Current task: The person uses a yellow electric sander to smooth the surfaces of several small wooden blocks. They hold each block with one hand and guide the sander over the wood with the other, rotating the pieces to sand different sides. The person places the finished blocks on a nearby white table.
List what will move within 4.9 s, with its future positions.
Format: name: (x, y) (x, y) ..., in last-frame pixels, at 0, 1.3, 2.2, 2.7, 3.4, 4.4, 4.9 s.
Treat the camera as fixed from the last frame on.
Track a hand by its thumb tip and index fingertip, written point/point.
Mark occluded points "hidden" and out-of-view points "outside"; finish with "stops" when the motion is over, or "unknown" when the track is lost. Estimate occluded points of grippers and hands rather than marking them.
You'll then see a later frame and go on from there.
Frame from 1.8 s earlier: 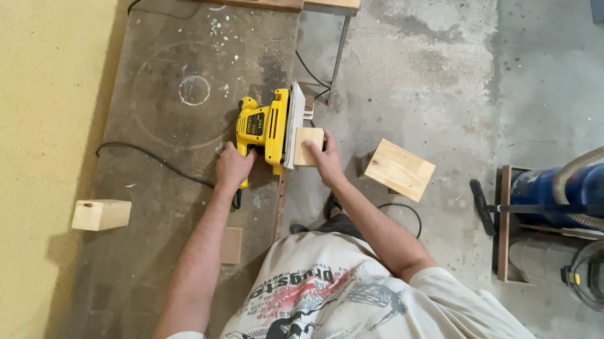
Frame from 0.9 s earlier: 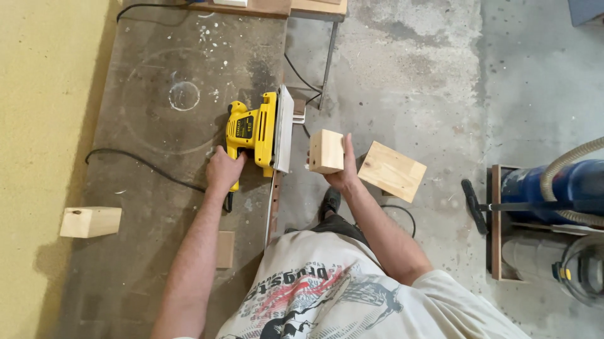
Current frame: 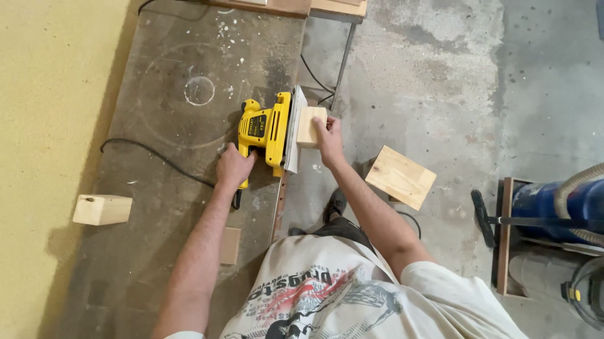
small pale wooden block: (311, 126) (309, 154) (328, 167) (340, 163) (312, 119) (308, 154) (310, 125)
right hand: (316, 117)/(326, 118) (311, 146)/(321, 143) (340, 159)/(324, 159) (357, 150)/(328, 155) (310, 119)/(326, 105) (309, 156)/(324, 140) (308, 125)/(324, 108)

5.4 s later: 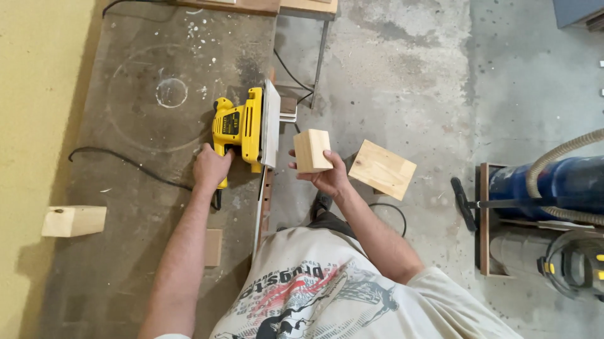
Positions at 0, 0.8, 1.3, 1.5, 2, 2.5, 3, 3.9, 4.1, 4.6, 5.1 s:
yellow electric sander: (244, 125) (243, 127) (241, 127) (242, 126) (243, 128) (244, 128) (245, 127) (253, 127) (251, 129) (251, 110) (245, 128)
small pale wooden block: (312, 151) (284, 131) (283, 147) (283, 121) (283, 143) (284, 140) (305, 172) (230, 225) stops
small pale wooden block: (74, 221) (74, 221) (74, 221) (74, 221) (74, 221) (74, 221) (74, 221) (74, 221) (65, 221) (221, 164) (307, 152)
left hand: (232, 151)/(215, 154) (232, 152)/(214, 154) (231, 152)/(214, 154) (231, 152)/(214, 154) (231, 152)/(214, 154) (232, 152)/(215, 154) (233, 152)/(214, 155) (237, 149)/(221, 151) (234, 152)/(219, 153) (225, 164)/(219, 155) (235, 153)/(215, 155)
right hand: (323, 150)/(303, 142) (282, 135)/(297, 115) (283, 151)/(296, 130) (283, 123)/(296, 104) (284, 149)/(297, 127) (282, 145)/(296, 124) (320, 161)/(301, 170) (95, 248)/(84, 202) (77, 240)/(72, 208) (229, 137)/(197, 133) (311, 148)/(320, 135)

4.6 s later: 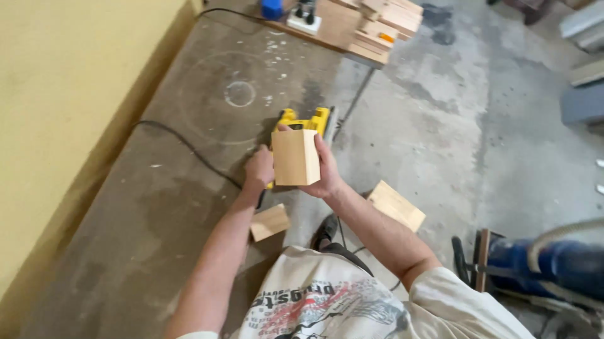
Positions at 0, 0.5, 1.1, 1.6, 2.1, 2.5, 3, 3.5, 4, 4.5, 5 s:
yellow electric sander: (307, 122) (298, 136) stops
small pale wooden block: (295, 157) (351, 171) (346, 131) (339, 147) (334, 168) (340, 135) (353, 168) (336, 165) (342, 135) (338, 148) (336, 163)
left hand: (270, 165)/(265, 155) (285, 156)/(264, 154) stops
right hand: (314, 134)/(281, 126) (357, 167)/(365, 159) (349, 129)/(365, 118) (339, 146)/(355, 132) (336, 166)/(352, 153) (342, 132)/(358, 121) (367, 168)/(348, 161) (342, 170)/(353, 153) (341, 130)/(354, 125) (335, 142)/(350, 137) (333, 158)/(350, 152)

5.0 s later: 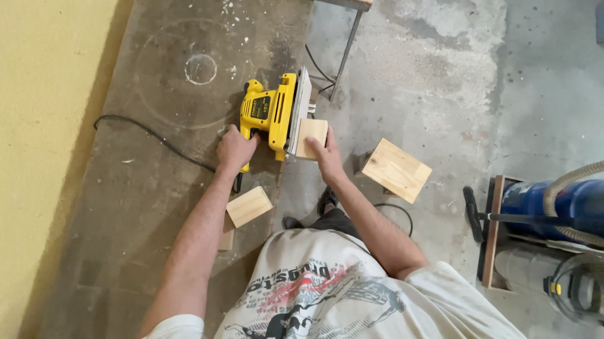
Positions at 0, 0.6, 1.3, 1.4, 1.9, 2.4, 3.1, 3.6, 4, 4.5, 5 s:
small pale wooden block: (311, 138) (313, 140) (322, 140) (313, 137) (318, 101) (317, 108) (318, 147) (328, 142) (318, 107) (315, 125) (312, 135)
right hand: (304, 136)/(327, 123) (311, 138)/(327, 123) (325, 134)/(326, 128) (313, 133)/(324, 126) (315, 94)/(324, 95) (315, 100)/(322, 101) (332, 143)/(321, 140) (328, 141)/(328, 133) (317, 102)/(323, 107) (308, 119)/(314, 123) (306, 132)/(314, 136)

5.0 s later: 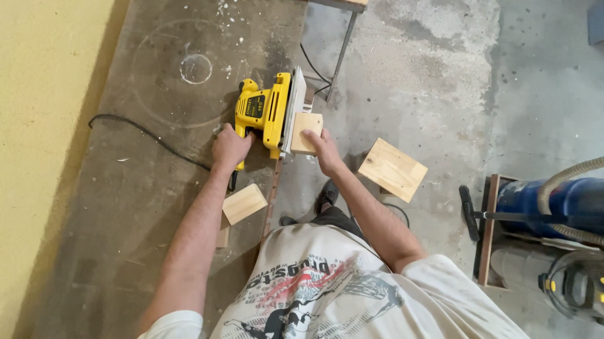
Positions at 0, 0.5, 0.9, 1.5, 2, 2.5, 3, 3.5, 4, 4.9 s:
yellow electric sander: (266, 110) (268, 109) (252, 105) (256, 98) stops
small pale wooden block: (244, 203) (244, 203) (244, 203) (244, 203) (238, 211) (260, 326) outside outside outside outside
small pale wooden block: (307, 133) (328, 150) (346, 162) (338, 166) (279, 182) (252, 275) outside outside outside outside
left hand: (252, 133)/(234, 134) (258, 137)/(235, 134) (233, 139)/(220, 132) (249, 162)/(221, 147) (237, 203)/(217, 202) (280, 318)/(238, 338) outside outside outside outside
right hand: (300, 130)/(308, 133) (338, 143)/(322, 143) (359, 148)/(328, 146) (350, 152)/(319, 157) (290, 181)/(271, 171) (277, 264)/(235, 262) outside outside outside outside

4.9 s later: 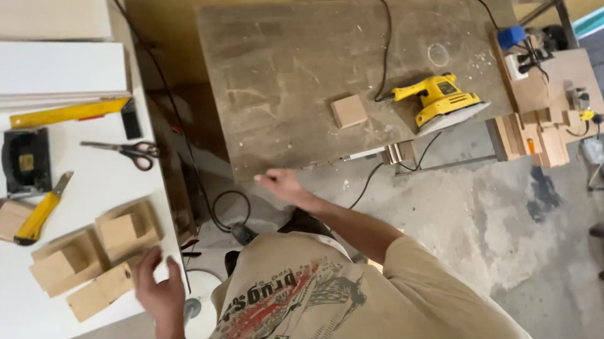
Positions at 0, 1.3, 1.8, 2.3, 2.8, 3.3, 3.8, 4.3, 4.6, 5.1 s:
yellow electric sander: (445, 101) (445, 101) (445, 101) (445, 101) (445, 101) (445, 101) (445, 101) (441, 97) (434, 102) (436, 117)
flat brown square wood piece: (349, 110) (376, 125) (404, 126) (426, 123) (425, 133) (430, 135) (429, 141) (444, 184) (448, 186) (451, 174)
left hand: (168, 258)/(157, 249) (382, 115)/(384, 113) (398, 123)/(406, 114) (422, 117)/(429, 101) (444, 121)/(451, 116) (426, 114)/(435, 111) (433, 143)/(433, 139) (425, 101)/(407, 83) (422, 107)/(407, 99) (426, 114)/(412, 108)
right hand: (256, 176)/(274, 185) (404, 132)/(402, 123) (438, 135)/(452, 125) (463, 134)/(480, 121) (456, 138)/(443, 129) (456, 141)/(469, 135) (451, 142)/(473, 136) (463, 182)/(458, 182) (467, 185)/(462, 186) (471, 171)/(467, 173)

